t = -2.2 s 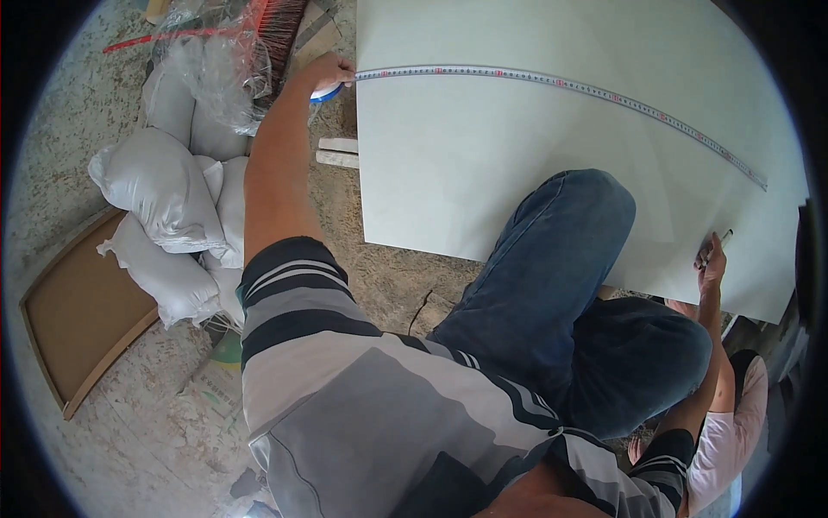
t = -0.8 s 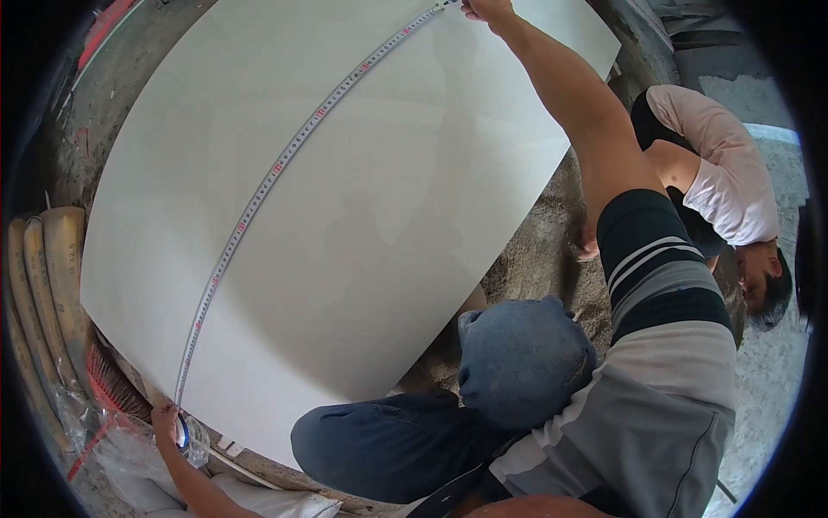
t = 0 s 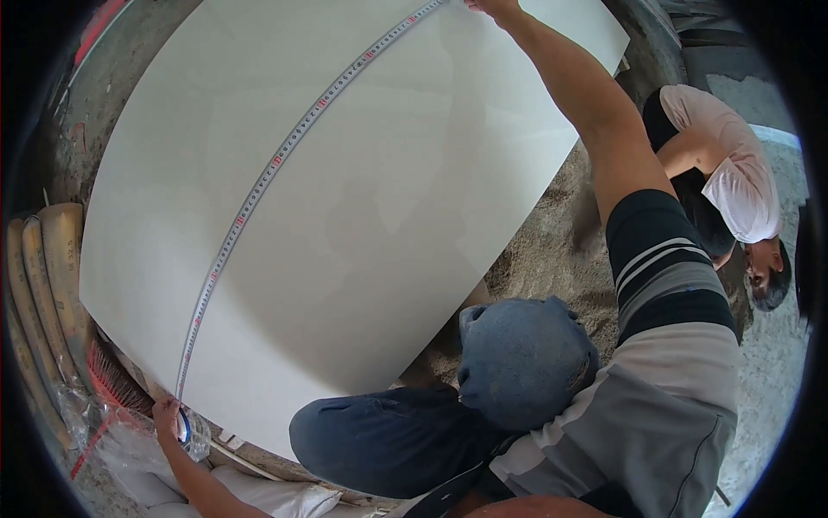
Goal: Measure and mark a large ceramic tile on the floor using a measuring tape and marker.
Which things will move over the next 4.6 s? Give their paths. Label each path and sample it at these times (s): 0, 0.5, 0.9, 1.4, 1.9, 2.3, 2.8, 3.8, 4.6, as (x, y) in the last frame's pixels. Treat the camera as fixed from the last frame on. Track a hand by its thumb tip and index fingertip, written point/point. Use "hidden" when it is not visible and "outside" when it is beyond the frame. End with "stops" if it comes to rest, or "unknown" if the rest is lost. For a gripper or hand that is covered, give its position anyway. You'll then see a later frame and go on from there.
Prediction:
blue and white tape measure: (182, 425) (189, 431) (187, 430) (195, 437) (189, 435) (195, 441) (197, 445) (194, 431) (187, 417)
left hand: (177, 403)/(176, 401) (187, 409)/(186, 409) (182, 406)/(182, 406) (193, 417)/(194, 417) (184, 415)/(184, 415) (194, 421)/(194, 420) (195, 425)/(195, 424) (195, 404)/(198, 408) (180, 393)/(182, 394)
right hand: outside outside outside outside outside/(453, 1) outside outside outside outside

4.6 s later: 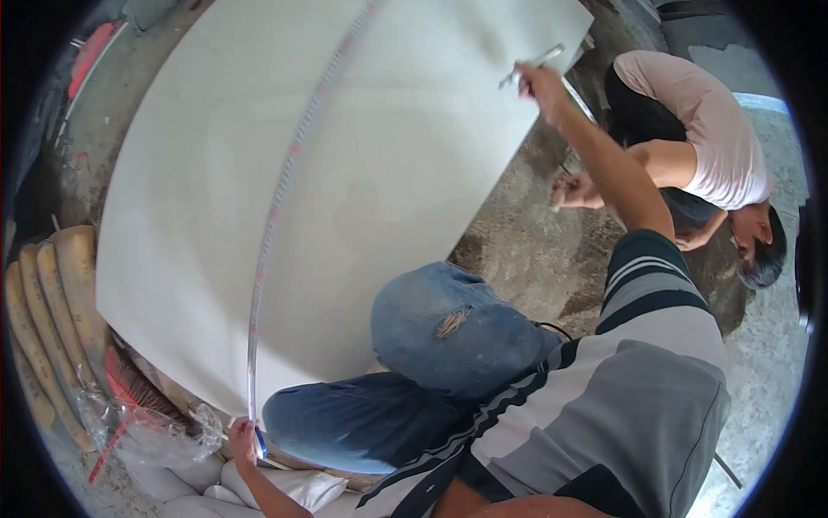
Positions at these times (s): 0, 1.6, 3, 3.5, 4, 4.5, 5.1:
blue and white tape measure: (260, 443) (237, 341) (237, 339) (236, 340) (237, 339) (235, 336) (226, 342)
white marker pen: (532, 66) (464, 115) stops
left hand: (252, 423)/(253, 423) (223, 320)/(222, 317) (224, 320)/(223, 318) (223, 319)/(222, 318) (222, 319)/(222, 317) (222, 318)/(220, 317) (218, 320)/(214, 320)
right hand: (516, 69)/(517, 79) (456, 115)/(464, 128) (455, 113)/(463, 126) (455, 113)/(461, 127) (455, 114)/(463, 127) (456, 112)/(461, 127) (449, 115)/(453, 132)

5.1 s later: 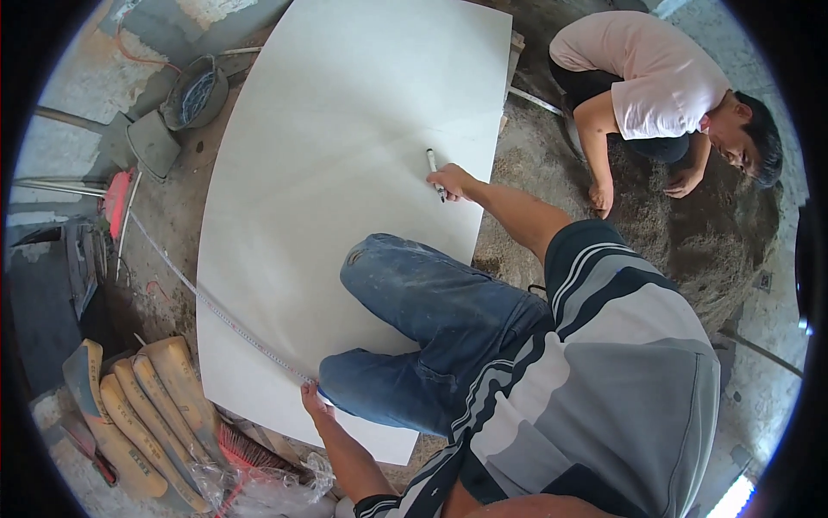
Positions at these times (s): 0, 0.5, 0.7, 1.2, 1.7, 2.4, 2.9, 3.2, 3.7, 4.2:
blue and white tape measure: (325, 398) (328, 396) (330, 398) (332, 394) (342, 407) (391, 421) (378, 428) (373, 438) (381, 424) (382, 425)
white marker pen: (436, 174) (435, 175) (432, 177) (436, 176) (437, 174) (438, 175) (424, 179) (406, 189) (427, 178) (434, 180)
left hand: (315, 383)/(311, 383) (316, 387)/(314, 386) (316, 386)/(313, 385) (317, 382)/(316, 382) (323, 396)/(321, 395) (363, 413)/(370, 410) (357, 411)/(358, 403) stops
right hand: (429, 179)/(439, 190) (429, 184)/(434, 189) (426, 179)/(437, 188) (431, 178)/(440, 186) (431, 175)/(439, 185) (430, 178)/(437, 186) (415, 184)/(425, 194) (407, 192)/(413, 197) (420, 178)/(431, 189) (426, 183)/(435, 192)

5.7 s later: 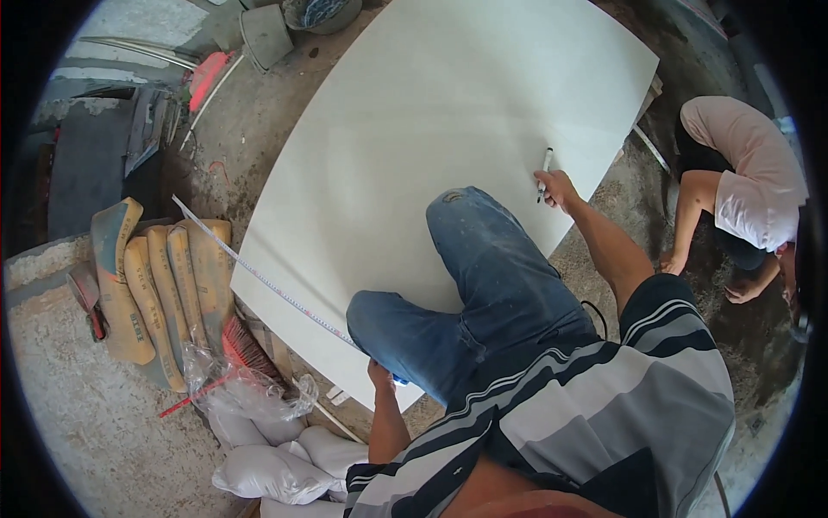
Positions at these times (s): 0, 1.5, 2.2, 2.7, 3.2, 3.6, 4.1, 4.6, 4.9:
blue and white tape measure: (396, 377) (406, 365) (394, 377) (394, 379) (384, 380) (392, 386) (395, 381) (403, 399) (414, 481)
white marker pen: (543, 175) (556, 168) (537, 168) (538, 170) (544, 173) (552, 172) (548, 175) (513, 224) (689, 313)
left hand: (383, 352)/(385, 349) (386, 348)/(390, 346) (381, 350)/(384, 347) (380, 352)/(384, 349) (377, 354)/(382, 347) (383, 360)/(389, 358) (384, 360)/(391, 362) (384, 374)/(390, 378) (390, 459)/(399, 463)
right hand: (538, 173)/(542, 186) (544, 165)/(545, 176) (533, 169)/(537, 182) (535, 166)/(536, 177) (536, 172)/(540, 185) (543, 173)/(547, 187) (542, 174)/(549, 188) (513, 223)/(526, 237) (674, 329)/(685, 338)

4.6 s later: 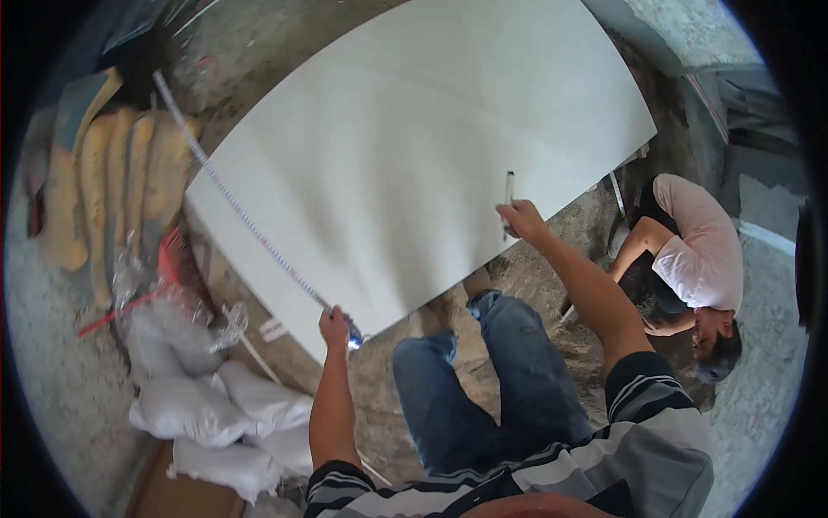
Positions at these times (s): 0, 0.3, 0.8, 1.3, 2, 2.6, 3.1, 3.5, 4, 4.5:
blue and white tape measure: (352, 334) (364, 417) (381, 488) (496, 503) (522, 491) (618, 477) (624, 467) (668, 485) (736, 262) (715, 240)
white marker pen: (507, 205) (625, 321) (660, 355) (709, 252) (773, 269) (759, 100) hidden hidden (759, 104) (741, 140)
left hand: (338, 305)/(342, 311) (345, 391)/(352, 397) (362, 465)/(369, 467) (473, 492)/(477, 492) (508, 471)/(512, 475) (607, 454)/(607, 457) (630, 446)/(623, 450) (638, 441)/(629, 444) (738, 243)/(724, 244) (718, 225)/(714, 230)
right hand: (508, 204)/(513, 218) (612, 328)/(617, 339) (649, 368)/(648, 373) (703, 263)/(704, 264) (765, 274)/(762, 257) (755, 101)/(743, 94) unknown

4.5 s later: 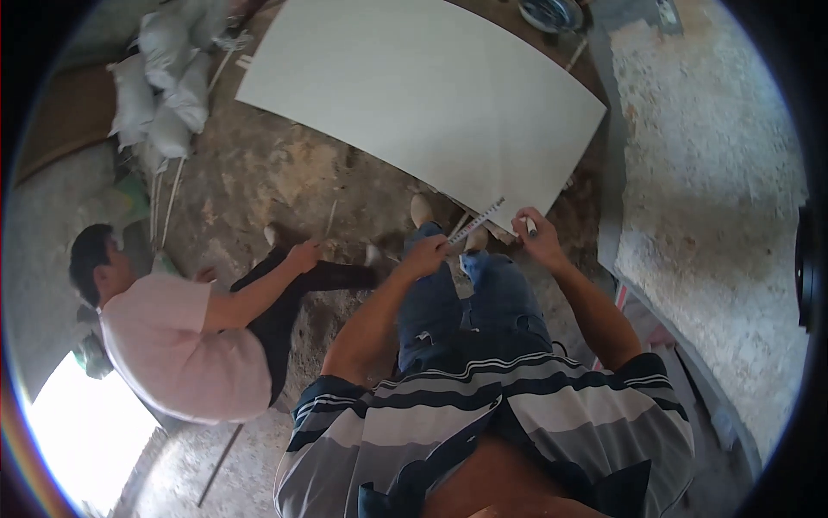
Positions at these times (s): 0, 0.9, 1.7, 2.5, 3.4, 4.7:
blue and white tape measure: (437, 254) (404, 207) (409, 197) (409, 198) (408, 197) (417, 201)
white marker pen: (529, 225) (438, 156) (438, 159) (450, 149) (446, 149) (450, 155)
left hand: (448, 247)/(445, 251) (414, 193)/(417, 195) (418, 181)/(419, 182) (418, 180)/(419, 181) (417, 179)/(418, 180) (425, 184)/(426, 185)
right hand: (514, 224)/(518, 220) (441, 158)/(432, 155) (436, 159)/(431, 156) (443, 153)/(443, 149) (439, 153)/(439, 150) (443, 160)/(445, 156)

